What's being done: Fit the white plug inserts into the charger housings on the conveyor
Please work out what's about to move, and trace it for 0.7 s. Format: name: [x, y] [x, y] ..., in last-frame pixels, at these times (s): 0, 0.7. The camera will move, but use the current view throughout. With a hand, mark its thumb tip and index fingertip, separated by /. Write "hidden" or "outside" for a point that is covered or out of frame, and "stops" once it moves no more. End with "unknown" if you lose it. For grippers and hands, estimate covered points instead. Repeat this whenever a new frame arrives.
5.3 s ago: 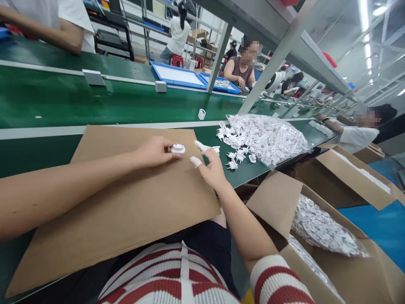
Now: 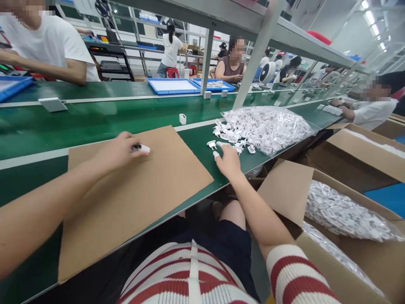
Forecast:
white plug insert: [212, 144] [186, 155]
right hand: [216, 154]/[215, 146] [192, 153]/[184, 148]

